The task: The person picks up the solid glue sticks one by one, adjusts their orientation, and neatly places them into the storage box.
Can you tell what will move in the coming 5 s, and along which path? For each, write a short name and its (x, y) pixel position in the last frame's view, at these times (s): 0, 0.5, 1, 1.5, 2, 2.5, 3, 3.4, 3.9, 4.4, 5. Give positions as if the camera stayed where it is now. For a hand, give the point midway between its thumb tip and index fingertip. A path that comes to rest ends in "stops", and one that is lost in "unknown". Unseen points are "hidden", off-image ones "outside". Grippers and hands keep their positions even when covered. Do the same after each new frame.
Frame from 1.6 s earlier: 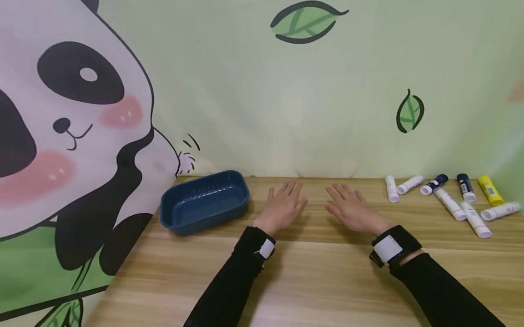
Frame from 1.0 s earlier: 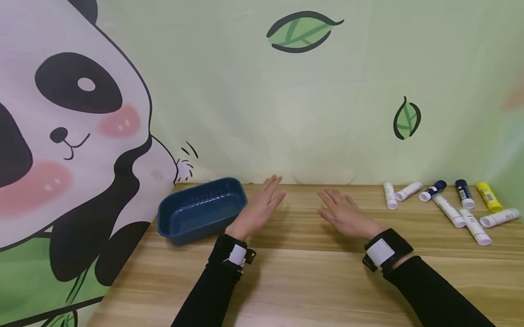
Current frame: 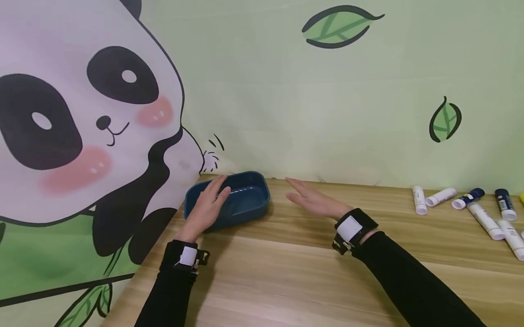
dark blue plastic storage box: (228, 200) (228, 200) (228, 200) (227, 200) (227, 200) (228, 200) (230, 199) (241, 199) (263, 198) (283, 198) (315, 204)
left hand: (228, 180) (201, 186) (193, 193) (190, 194) (193, 195) (192, 197) (194, 195) (204, 192) (223, 190) (242, 188) (269, 189)
right hand: (282, 183) (270, 181) (265, 178) (261, 179) (261, 180) (261, 181) (264, 181) (275, 181) (297, 182) (318, 183) (351, 191)

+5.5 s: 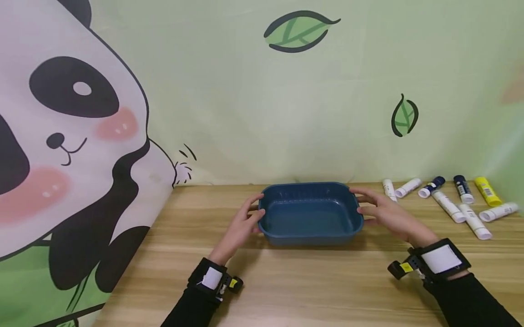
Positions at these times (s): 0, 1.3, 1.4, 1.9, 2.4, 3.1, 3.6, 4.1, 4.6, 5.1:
dark blue plastic storage box: (310, 213) (321, 218) stops
left hand: (261, 199) (271, 203) stops
right hand: (343, 195) (352, 202) (352, 202) (353, 204) (353, 206) (353, 206) (353, 206) (353, 206) (353, 206) (361, 199)

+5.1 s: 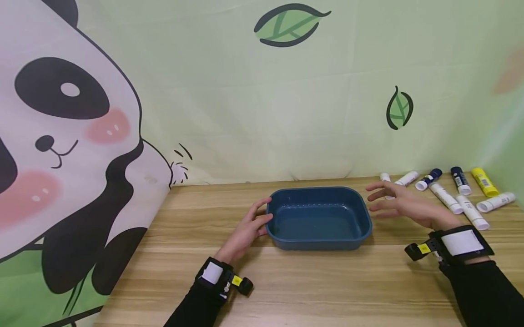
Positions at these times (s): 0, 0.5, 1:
right hand: (358, 194) (375, 185) (401, 172)

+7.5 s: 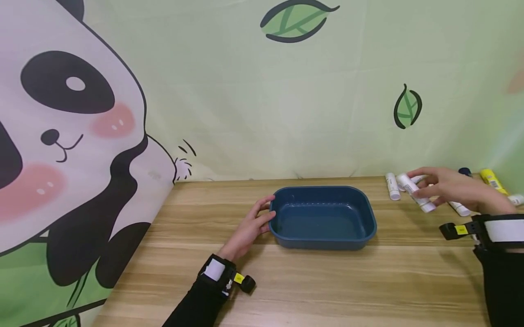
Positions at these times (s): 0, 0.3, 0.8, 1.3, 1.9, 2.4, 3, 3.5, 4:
white glue stick: (416, 193) (410, 192) (402, 192) (395, 191) (386, 193) (379, 198) (367, 201) (364, 200) (362, 198)
right hand: (394, 184) (388, 183) (383, 183) (375, 183) (366, 185) (359, 190) (349, 192) stops

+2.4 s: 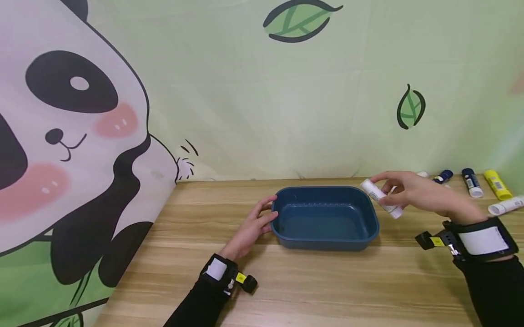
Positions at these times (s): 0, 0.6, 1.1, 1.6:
white glue stick: (382, 198) (369, 201) (366, 201) (364, 198)
right hand: (362, 190) (351, 193) stops

